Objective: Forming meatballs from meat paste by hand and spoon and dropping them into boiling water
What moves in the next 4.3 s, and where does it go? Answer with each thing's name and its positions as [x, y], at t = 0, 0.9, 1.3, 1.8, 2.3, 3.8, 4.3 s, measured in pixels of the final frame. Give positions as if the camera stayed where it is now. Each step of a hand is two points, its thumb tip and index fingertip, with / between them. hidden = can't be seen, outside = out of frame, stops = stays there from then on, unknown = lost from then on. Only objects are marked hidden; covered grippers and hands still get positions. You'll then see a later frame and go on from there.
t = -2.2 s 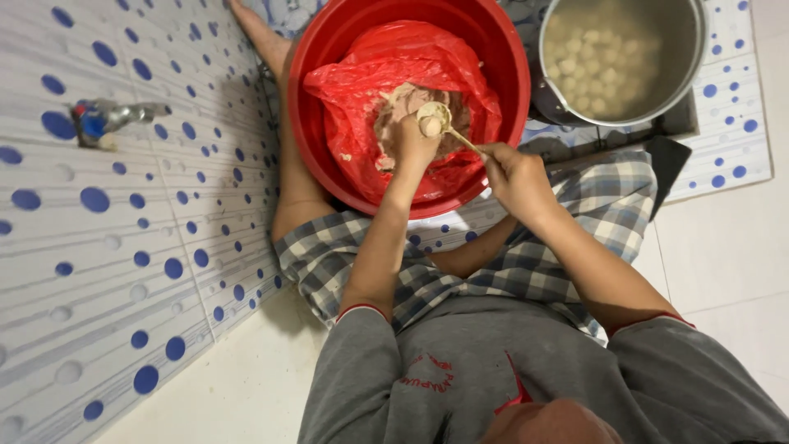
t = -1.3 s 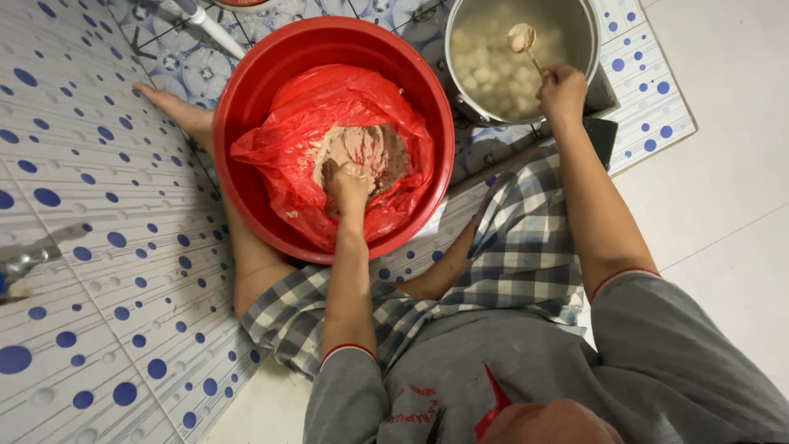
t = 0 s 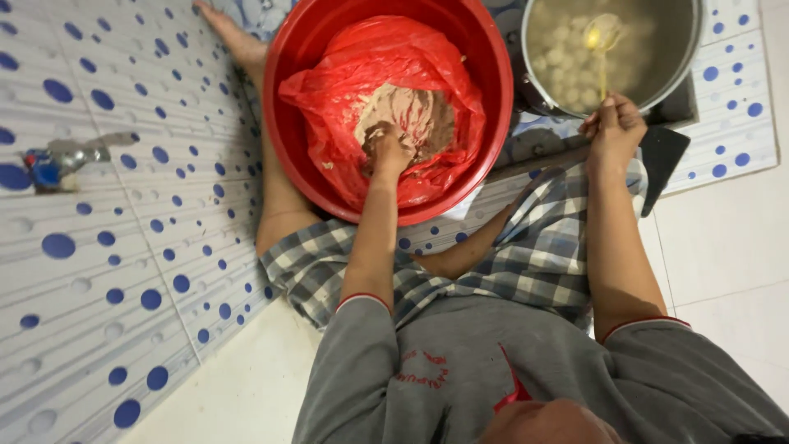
raw meatball: hidden hidden hidden hidden [383, 130] [404, 135] [398, 133]
left hand: [410, 148]/[389, 126] [405, 161]/[398, 154] [407, 133]/[407, 120] [405, 133]/[399, 119] [398, 152]/[385, 128] [430, 144]/[422, 125] [398, 127]/[411, 137]

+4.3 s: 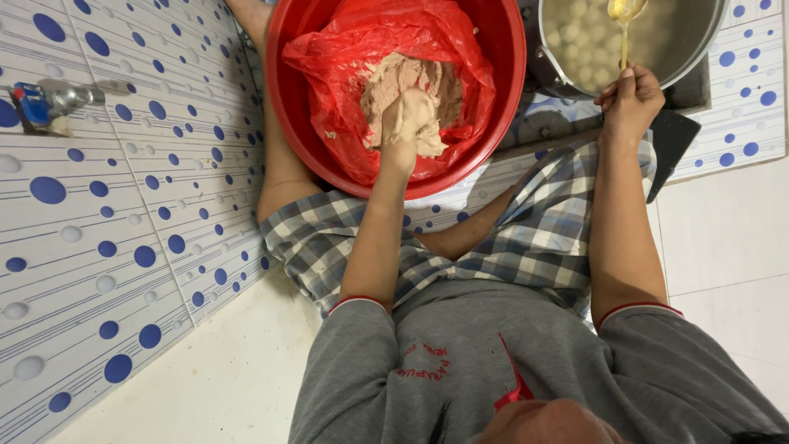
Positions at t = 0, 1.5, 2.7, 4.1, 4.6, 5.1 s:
gold metal spoon: [625, 31] [622, 33] [624, 32] [444, 117] [476, 123] [637, 32]
raw meatball: [414, 106] [417, 113] [408, 111] [424, 109] [450, 104] hidden
left hand: [416, 99]/[428, 111] [443, 123]/[435, 115] [439, 118]/[430, 107] [440, 116]/[435, 116] [431, 116]/[433, 116] [419, 110]/[424, 107]
right hand: [631, 68]/[626, 63] [630, 68]/[624, 62] [630, 67]/[625, 62] [479, 150]/[467, 139] [510, 144]/[501, 142] [647, 56]/[640, 52]

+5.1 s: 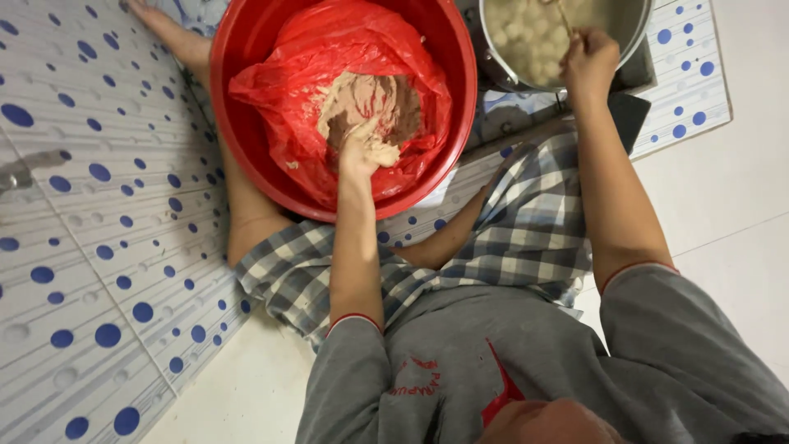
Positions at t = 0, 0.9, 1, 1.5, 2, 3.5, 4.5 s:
gold metal spoon: [563, 16] [524, 7] [488, 44] [404, 143] [409, 142] [418, 110] [417, 108]
left hand: [372, 119]/[376, 116] [368, 117]/[369, 119] [369, 109]/[371, 117] [366, 110]/[350, 112] [401, 120]/[389, 116] [368, 114]/[367, 106] [387, 124]/[376, 110]
right hand: [577, 38]/[571, 35] [545, 46]/[539, 47] [517, 81]/[512, 85] [434, 153]/[427, 153] [431, 148]/[423, 148] [447, 126]/[437, 125] [447, 125]/[437, 123]

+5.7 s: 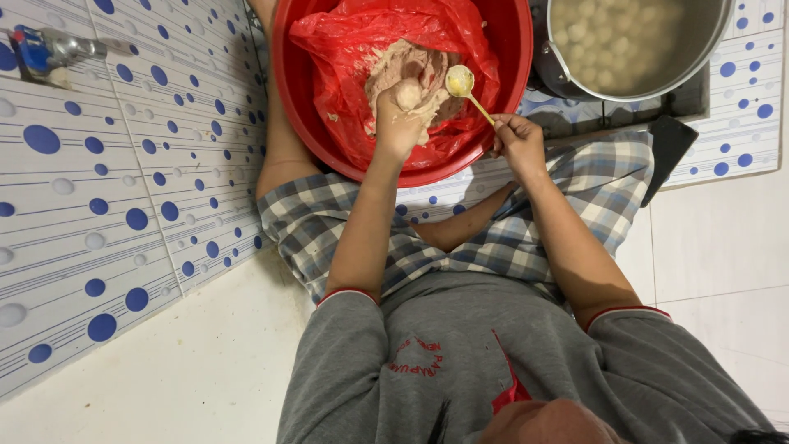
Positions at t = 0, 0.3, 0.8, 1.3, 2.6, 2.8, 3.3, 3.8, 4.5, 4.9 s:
gold metal spoon: [473, 100] [473, 101] [474, 100] [475, 100] [452, 108] [456, 116] [625, 34] hidden hidden [585, 50]
raw meatball: [409, 94] [407, 91] [412, 90] [412, 92] [428, 100] [433, 107] [607, 18] hidden hidden hidden
left hand: [433, 99]/[430, 95] [418, 76]/[427, 92] [431, 103]/[427, 84] [423, 86]/[430, 94] [439, 108]/[437, 104] [433, 106]/[432, 108] [444, 112]/[440, 112] [416, 133]/[422, 107] [429, 116]/[429, 98] [434, 100]/[423, 85]
right hand: [498, 122]/[488, 119] [498, 123]/[488, 119] [499, 123]/[488, 120] [500, 123]/[491, 119] [485, 142]/[477, 128] [490, 142]/[480, 138] [641, 72]/[633, 71] [708, 43]/[706, 28] [714, 45]/[714, 25] [612, 85]/[608, 78]

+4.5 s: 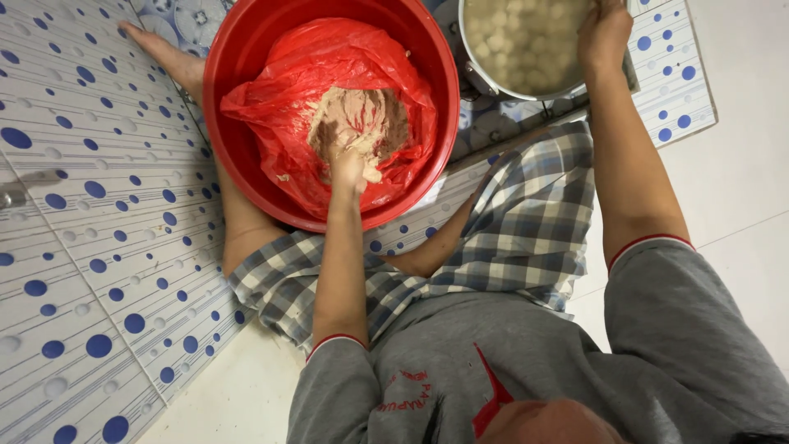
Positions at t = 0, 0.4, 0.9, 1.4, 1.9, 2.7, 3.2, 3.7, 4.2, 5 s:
gold metal spoon: hidden [479, 50] [400, 167] [393, 162] [378, 113] stops
left hand: [363, 145]/[358, 128] [358, 132]/[346, 119] [372, 134]/[358, 126] [362, 137]/[361, 133] [340, 139]/[331, 146] [347, 148]/[343, 143] [362, 153]/[352, 158] [366, 145]/[353, 139] [359, 153]/[354, 149] [353, 156]/[347, 154]
right hand: [598, 11]/outside [514, 75]/[509, 69] [437, 167]/[432, 172] [428, 163]/[423, 167] [410, 126]/[402, 124] [400, 133]/[393, 125] [400, 133]/[394, 125] stops

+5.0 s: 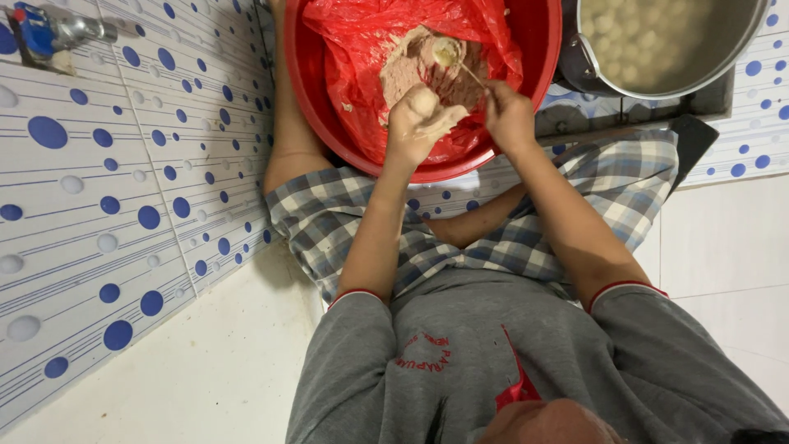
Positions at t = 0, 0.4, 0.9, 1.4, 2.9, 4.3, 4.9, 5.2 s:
gold metal spoon: [465, 69] [476, 57] [457, 87] [457, 106] [658, 23] [479, 113] [450, 110] [449, 107]
left hand: [439, 106]/[434, 102] [452, 113]/[444, 84] [456, 101]/[450, 86] [446, 104]/[441, 97] [422, 110]/[416, 96] [389, 60]/[398, 50] [387, 63]/[405, 57] [390, 68]/[405, 60]
right hand: [489, 94]/[484, 86] [512, 93]/[505, 83] [508, 127]/[499, 109] [495, 142]/[486, 126] [664, 31]/[656, 22] [508, 140]/[501, 131] [478, 139]/[468, 129] [475, 142]/[468, 128]

